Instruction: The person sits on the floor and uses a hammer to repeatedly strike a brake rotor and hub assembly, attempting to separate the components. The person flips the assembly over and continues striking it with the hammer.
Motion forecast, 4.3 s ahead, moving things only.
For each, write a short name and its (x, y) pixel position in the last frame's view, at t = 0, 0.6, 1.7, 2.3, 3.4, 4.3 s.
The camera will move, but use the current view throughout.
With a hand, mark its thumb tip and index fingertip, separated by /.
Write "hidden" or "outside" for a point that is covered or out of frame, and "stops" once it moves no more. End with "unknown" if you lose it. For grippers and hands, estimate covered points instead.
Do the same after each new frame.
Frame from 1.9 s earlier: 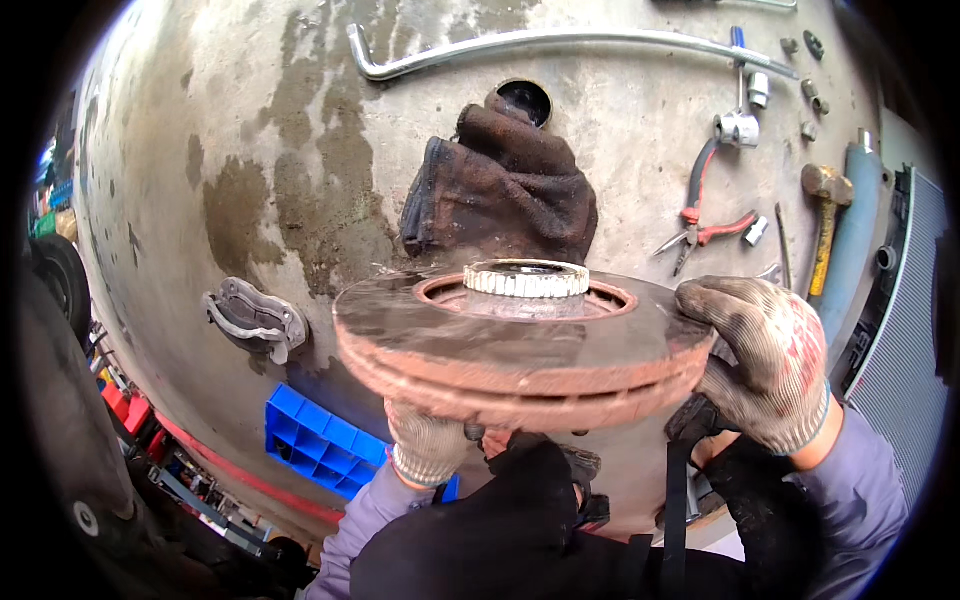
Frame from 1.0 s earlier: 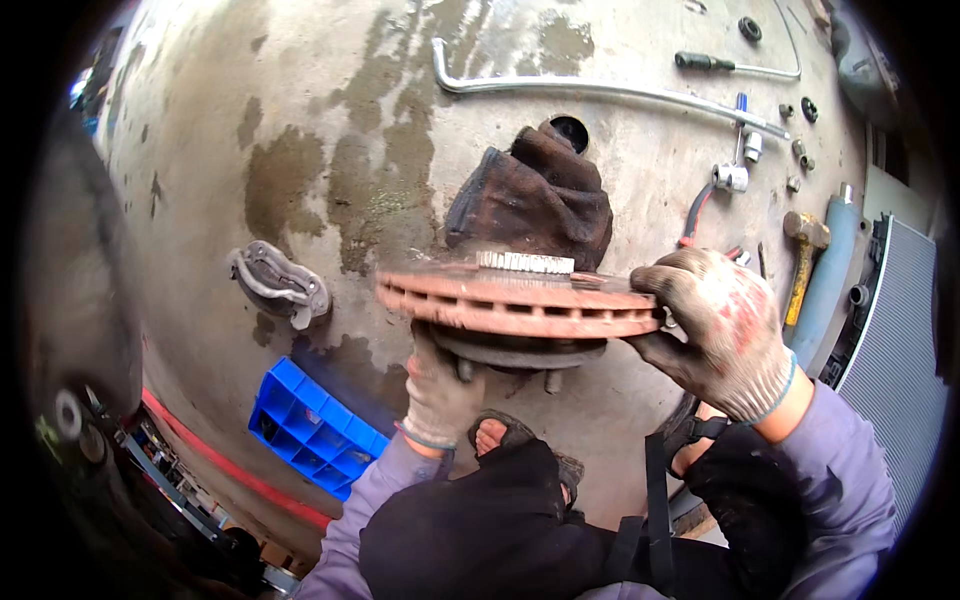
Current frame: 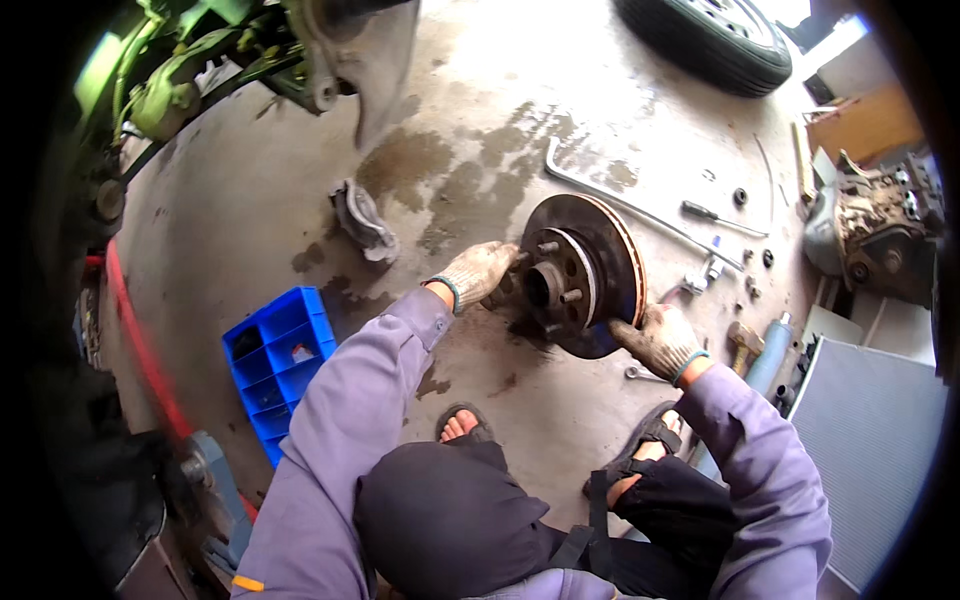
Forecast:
brake rotor and hub assembly: (578, 277) (589, 303) (589, 303) stops
left hand: (510, 256)/(509, 254) (584, 263)/(572, 249) (584, 265)/(579, 280) (516, 270)/(511, 245) (570, 366)/(575, 356) (531, 454)/(531, 446)
right hand: (612, 326)/(629, 329) (609, 377)/(604, 389) (691, 380)/(685, 381) (725, 299)/(725, 286) (652, 361)/(637, 360) (629, 368)/(619, 368)

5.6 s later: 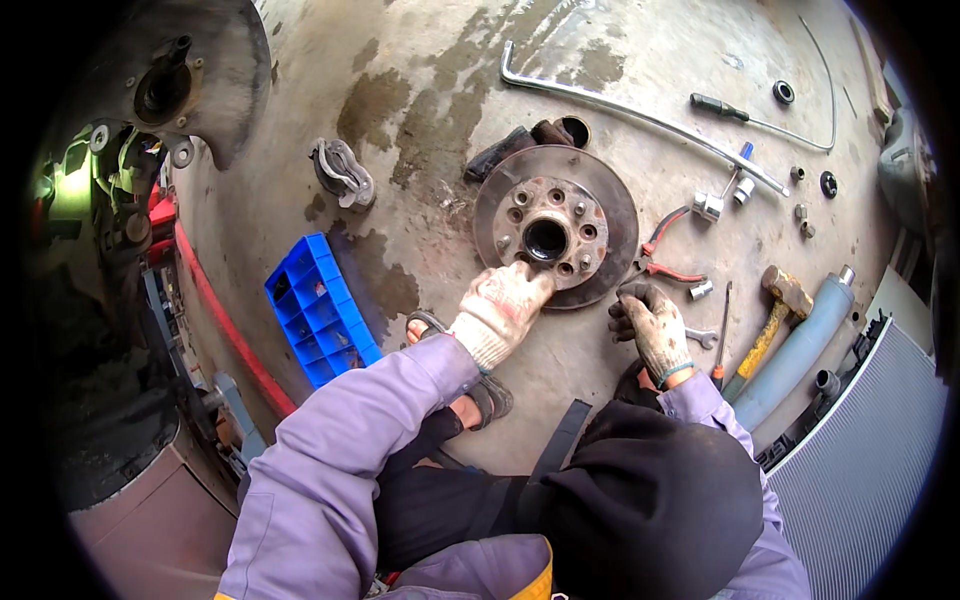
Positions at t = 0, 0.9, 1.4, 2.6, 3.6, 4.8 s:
small metal lug nut: hidden hidden (532, 283) (532, 283) hidden (502, 161)
left hand: (532, 305)/(545, 284) (541, 308)/(551, 283) (531, 212)/(511, 175) (552, 211)/(533, 223) (533, 294)/(542, 289) (546, 259)/(516, 276)
right hand: (627, 297)/(621, 294) (628, 290)/(621, 287) (630, 291)/(623, 289) (672, 320)/(665, 314) (630, 373)/(639, 365) (765, 308)/(756, 312)

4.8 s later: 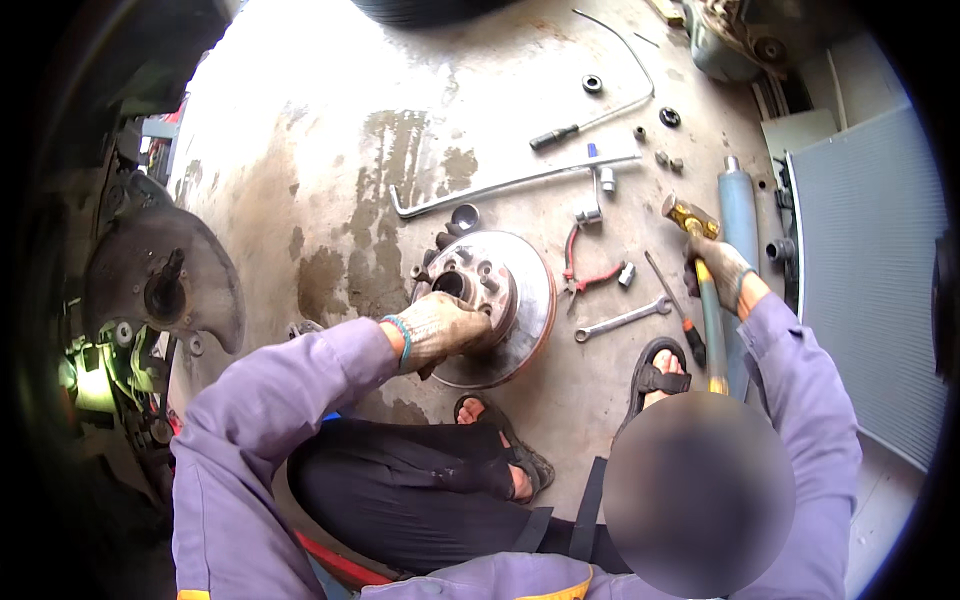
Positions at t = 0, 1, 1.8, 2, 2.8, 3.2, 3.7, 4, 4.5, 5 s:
brake rotor and hub assembly: (483, 307) (483, 324) (465, 344) (479, 343) (467, 308) (470, 297) (458, 311) (452, 302) (471, 302) (477, 315)
yellow-handled sledge hammer: (701, 255) (668, 192) (629, 168) (610, 251) (568, 245) (576, 241) (544, 263) (543, 291) (565, 266) (582, 261)
small metal lug nut: (418, 273) (435, 280) (436, 296) hidden hidden hidden hidden hidden hidden hidden
left hand: (486, 323)/(473, 347) (520, 334)/(512, 346) (483, 375)/(470, 380) (493, 385)/(484, 376) (461, 350)/(450, 344) (465, 299)/(450, 271) (466, 288)/(459, 293) (467, 327)/(472, 322) (506, 309)/(493, 308) (511, 301)/(523, 287)
right hand: (687, 246)/(684, 256) (665, 286)/(681, 290) (611, 220)/(622, 227) (596, 277)/(615, 271) (565, 269)/(585, 280) (570, 265)/(587, 278) (547, 288)/(563, 290) (546, 315)/(551, 289) (580, 324)/(577, 289) (604, 295)/(604, 285)

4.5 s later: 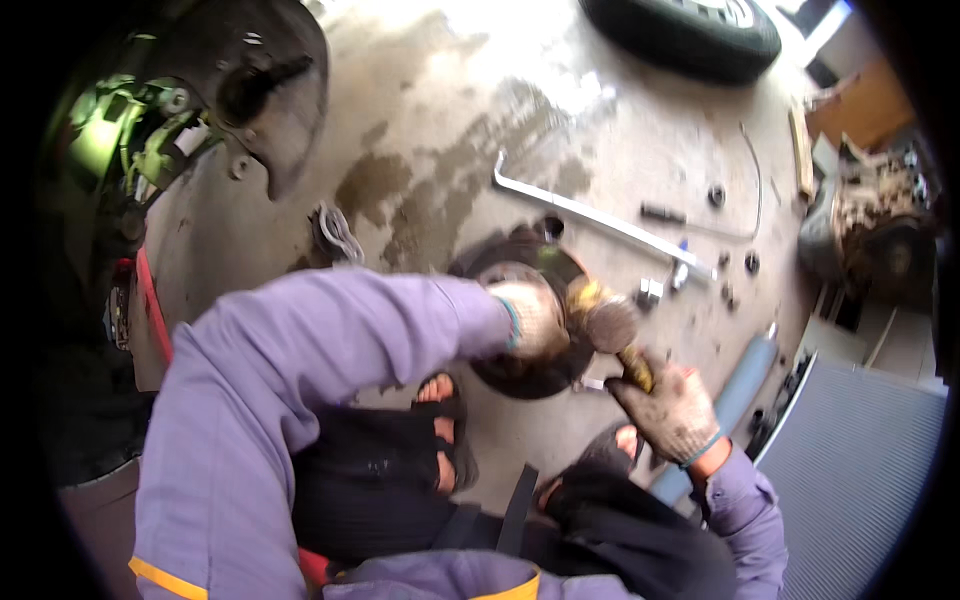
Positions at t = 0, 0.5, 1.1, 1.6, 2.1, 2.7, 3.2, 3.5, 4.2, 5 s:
brake rotor and hub assembly: (523, 318) (527, 335) (515, 358) (515, 379) (505, 299) (502, 289) (478, 287) (480, 285) (478, 260) (478, 297)
yellow-handled sledge hammer: (626, 348) (631, 347) (646, 312) (591, 332) (661, 346) (638, 325) (631, 357) (626, 358) (637, 383) (618, 394)
left hand: (549, 344)/(533, 333) (563, 343)/(575, 336) (544, 378)/(566, 364) (527, 406)/(556, 384) (491, 336)/(508, 319) (483, 348)/(491, 326) (446, 307)/(441, 313) (448, 299)/(439, 305) (453, 239)/(442, 257) (503, 272)/(493, 282)
right hand: (613, 399)/(624, 371) (635, 386)/(635, 377) (623, 349)/(628, 358) (589, 362)/(598, 376) (646, 377)/(650, 378) (626, 365)/(631, 346) (619, 382)/(622, 387) (615, 387)/(620, 396) (623, 408)/(624, 421) (609, 434)/(605, 425)

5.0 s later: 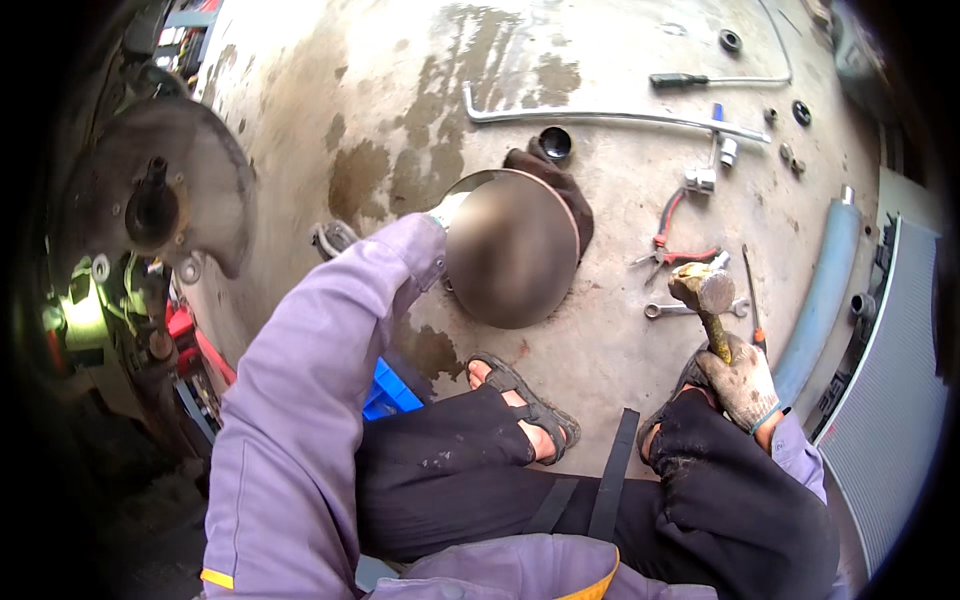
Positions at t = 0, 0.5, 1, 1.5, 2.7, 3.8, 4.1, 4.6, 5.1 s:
brake rotor and hub assembly: (506, 247) (497, 247) (489, 252) (481, 286) (411, 282) (417, 192) (461, 161) (488, 177) (484, 181)
yellow-handled sledge hammer: (710, 318) (675, 293) (680, 323) (681, 231) (695, 195) (729, 20) (705, 42) (625, 118) (658, 135)
small metal lug nut: hidden hidden hidden (473, 218) (441, 221) (463, 132) (470, 181) (478, 248) (487, 244)
left hand: (522, 207)/(517, 221) (459, 310)/(467, 279) (483, 295)/(482, 290) (484, 298)/(475, 321) (389, 304)/(389, 325) (411, 198)/(417, 216) (447, 235)/(440, 221) (507, 163)/(503, 151) (406, 191)/(404, 183)
right hand: (709, 372)/(702, 361) (680, 336)/(696, 335) (689, 363)/(701, 356) (649, 268)/(652, 282) (610, 253)/(615, 280) (696, 75)/(707, 104) (685, 105)/(695, 139) (617, 176)/(639, 199) (653, 197)/(666, 210)

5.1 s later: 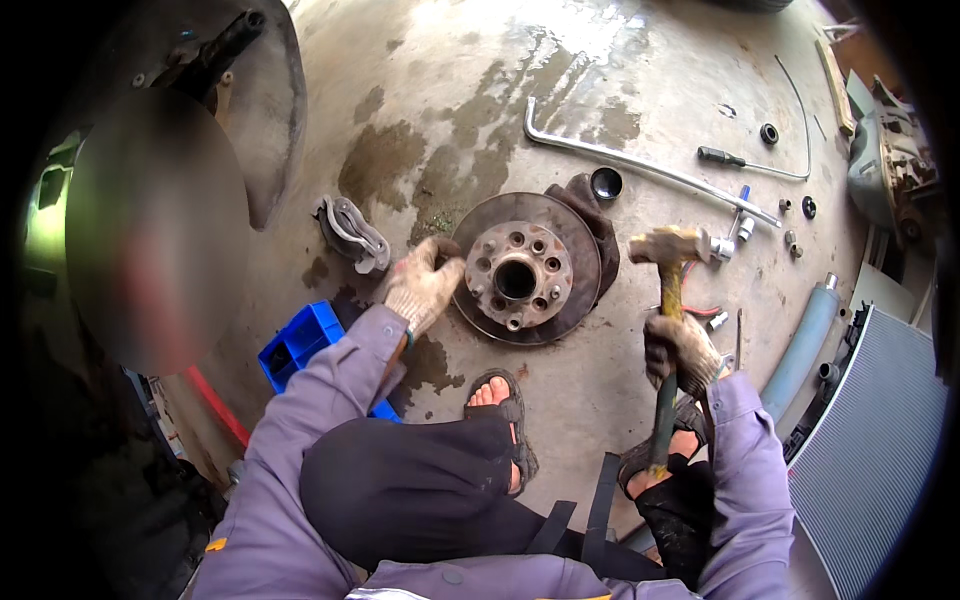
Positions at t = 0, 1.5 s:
yellow-handled sledge hammer: (670, 285) (618, 395)
left hand: (459, 262)/(452, 249) (515, 274)/(533, 246)
right hand: (651, 322)/(656, 331) (708, 359)/(706, 358)

